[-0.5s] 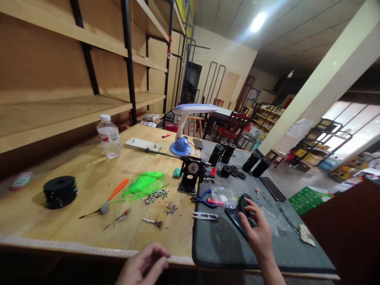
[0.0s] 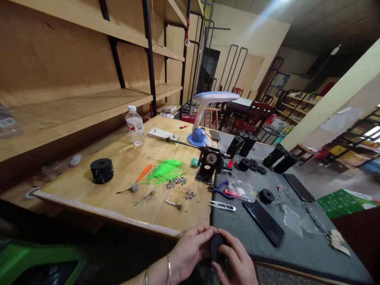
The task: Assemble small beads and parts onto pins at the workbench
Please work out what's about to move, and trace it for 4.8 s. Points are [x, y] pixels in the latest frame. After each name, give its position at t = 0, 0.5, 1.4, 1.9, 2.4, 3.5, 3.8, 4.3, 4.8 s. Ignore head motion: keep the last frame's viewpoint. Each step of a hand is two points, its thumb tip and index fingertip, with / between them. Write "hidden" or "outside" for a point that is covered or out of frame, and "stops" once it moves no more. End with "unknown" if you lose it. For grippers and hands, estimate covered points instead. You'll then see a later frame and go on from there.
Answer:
black foam spool: [218, 248] [209, 255] [239, 221] [235, 213] [232, 211] stops
bundle of wire pins with grey and orange beads: [148, 196] [148, 196] [148, 196] [148, 196] [148, 196] hidden hidden [152, 197] [180, 238]
left hand: [176, 226]/[179, 230] [177, 228]/[171, 227] [143, 224]/[136, 222] [144, 228]/[135, 228] [137, 234]/[128, 236] [114, 194]/[119, 187] [111, 198]/[118, 183] [108, 204]/[116, 198] [146, 249]/[143, 248]
right hand: [182, 258]/[181, 251] [182, 265]/[175, 258] [199, 223]/[201, 218] [202, 219]/[206, 215] [198, 223]/[201, 217] [158, 233]/[158, 244] [157, 236]/[157, 246] [156, 235]/[156, 246] [151, 239]/[151, 249]

